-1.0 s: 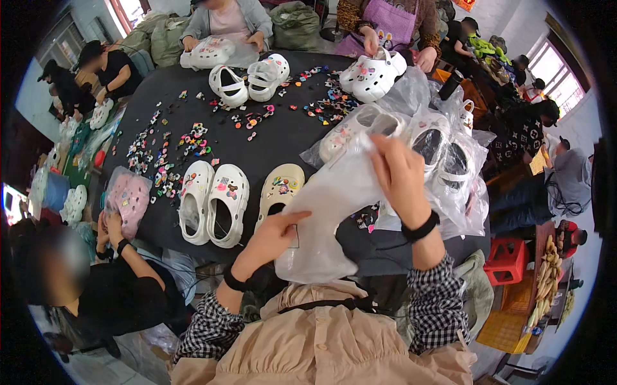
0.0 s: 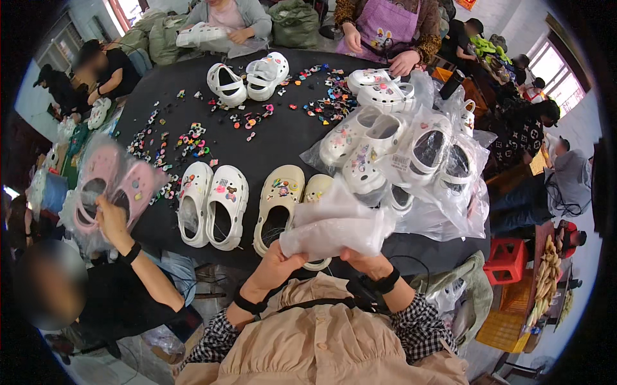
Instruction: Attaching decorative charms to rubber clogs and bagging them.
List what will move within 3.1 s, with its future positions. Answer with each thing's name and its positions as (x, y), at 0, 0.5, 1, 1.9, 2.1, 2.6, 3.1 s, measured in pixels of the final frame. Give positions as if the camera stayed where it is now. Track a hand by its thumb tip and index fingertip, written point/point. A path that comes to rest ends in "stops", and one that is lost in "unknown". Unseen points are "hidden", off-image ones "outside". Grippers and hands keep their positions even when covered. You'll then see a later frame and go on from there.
translucent white plastic bag: (335, 226) (353, 244) (294, 237) (285, 230) (288, 232) (280, 229) hidden
left hand: (307, 256)/(314, 240) (315, 267)/(305, 221) (272, 255)/(278, 231) (276, 242)/(276, 229) (282, 229)/(279, 214) (277, 240)/(275, 226) (296, 218)/(294, 213)
right hand: (340, 261)/(331, 224) (357, 248)/(351, 231) (304, 238)/(309, 216) (294, 227)/(287, 211) (293, 225)/(286, 212) (293, 220)/(289, 212) (302, 210)/(300, 202)

